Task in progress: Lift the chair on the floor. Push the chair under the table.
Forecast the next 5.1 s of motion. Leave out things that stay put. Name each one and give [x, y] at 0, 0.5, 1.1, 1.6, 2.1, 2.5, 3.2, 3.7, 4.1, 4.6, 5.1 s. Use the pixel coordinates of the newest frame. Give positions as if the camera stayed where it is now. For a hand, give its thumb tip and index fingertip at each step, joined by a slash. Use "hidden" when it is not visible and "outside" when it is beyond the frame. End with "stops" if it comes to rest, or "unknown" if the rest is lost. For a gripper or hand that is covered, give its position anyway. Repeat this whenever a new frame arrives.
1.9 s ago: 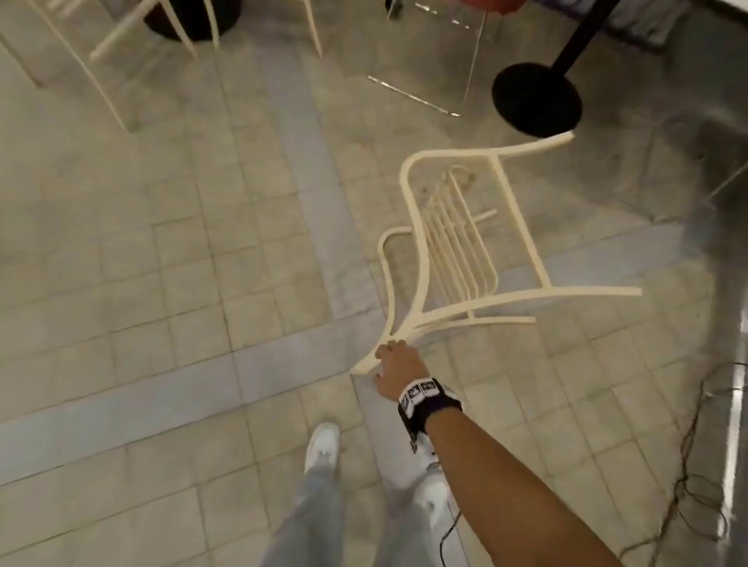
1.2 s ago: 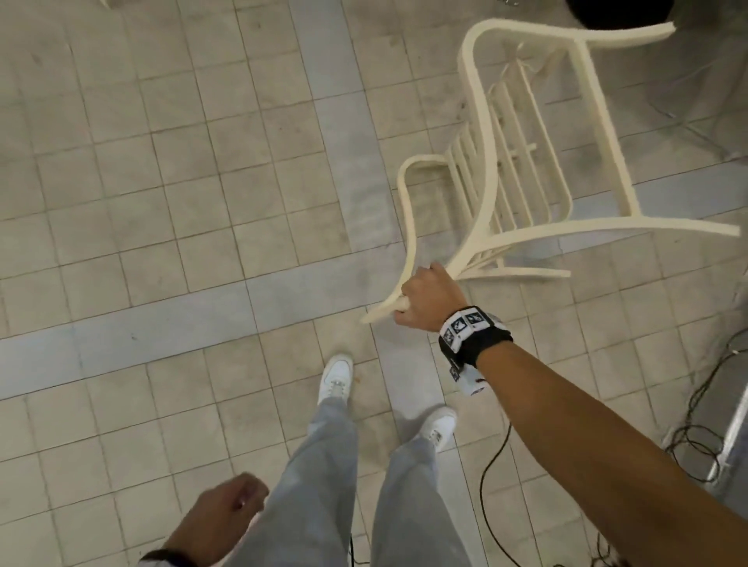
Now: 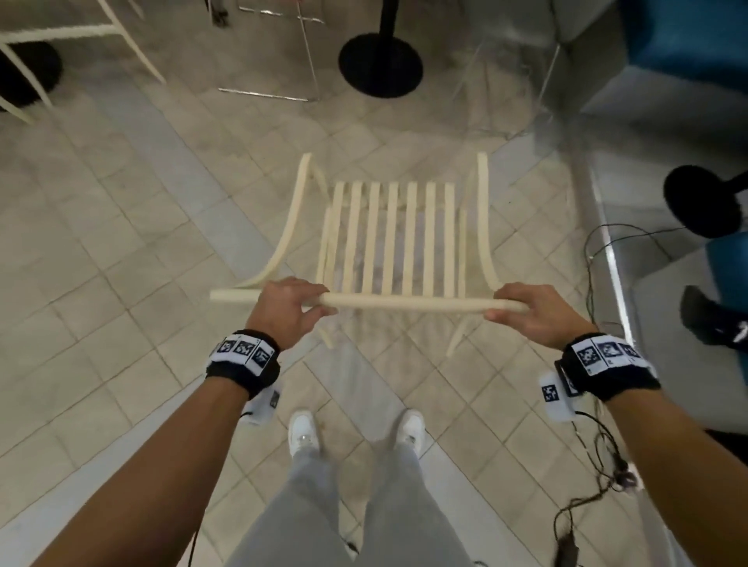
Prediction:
cream slatted armchair: [392, 246] [425, 239] [397, 227] [394, 207] [421, 148] [421, 93] [417, 12] outside outside outside outside
left hand: [338, 309]/[327, 299] [398, 302]/[386, 285] [400, 288]/[374, 283] [416, 287]/[361, 289] [434, 216]/[382, 225] [433, 151]/[384, 165] [427, 62]/[385, 78] [435, 31]/[397, 54] [445, 34]/[401, 51] outside/[395, 6] outside
right hand: [487, 314]/[493, 309] [523, 311]/[532, 311] [511, 311]/[519, 291] [476, 516]/[473, 521] [527, 431]/[529, 445] [504, 335]/[501, 347] [484, 230]/[490, 228] [514, 176]/[510, 178] [511, 163]/[506, 173] [493, 154]/[488, 157] [483, 120]/[476, 123]

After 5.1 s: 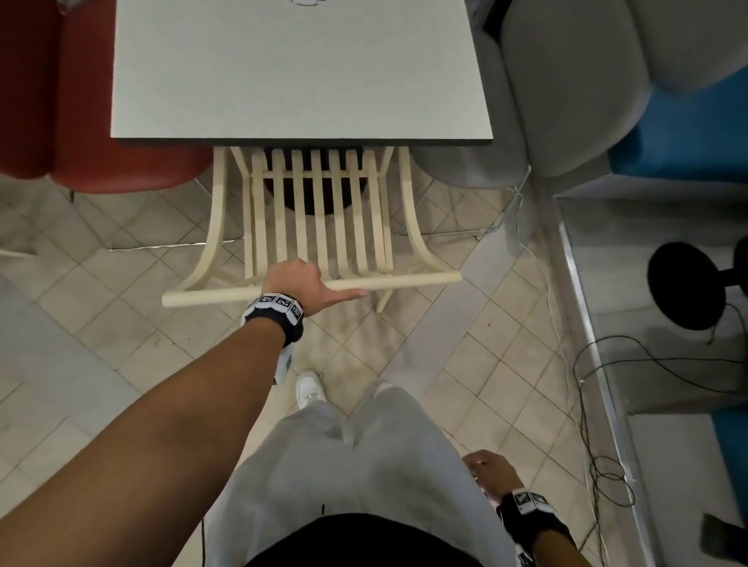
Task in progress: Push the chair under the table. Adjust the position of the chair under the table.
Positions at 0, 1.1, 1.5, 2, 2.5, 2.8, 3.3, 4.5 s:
cream slatted armchair: [318, 220] [340, 217] [346, 226] [342, 231] [327, 222] [323, 224] [322, 228] [333, 232]
left hand: [368, 298]/[306, 308] [279, 293]/[251, 289] [305, 307]/[279, 307] [279, 319]/[261, 309] [237, 304]/[219, 291] [235, 305]/[218, 294] [250, 310]/[224, 302] [263, 314]/[241, 303]
right hand: [472, 469]/[463, 470] [429, 264]/[435, 265] [436, 278]/[449, 266] [428, 292]/[442, 282] [400, 288]/[417, 281] [398, 288]/[416, 280] [404, 290]/[419, 281] [416, 295]/[428, 286]

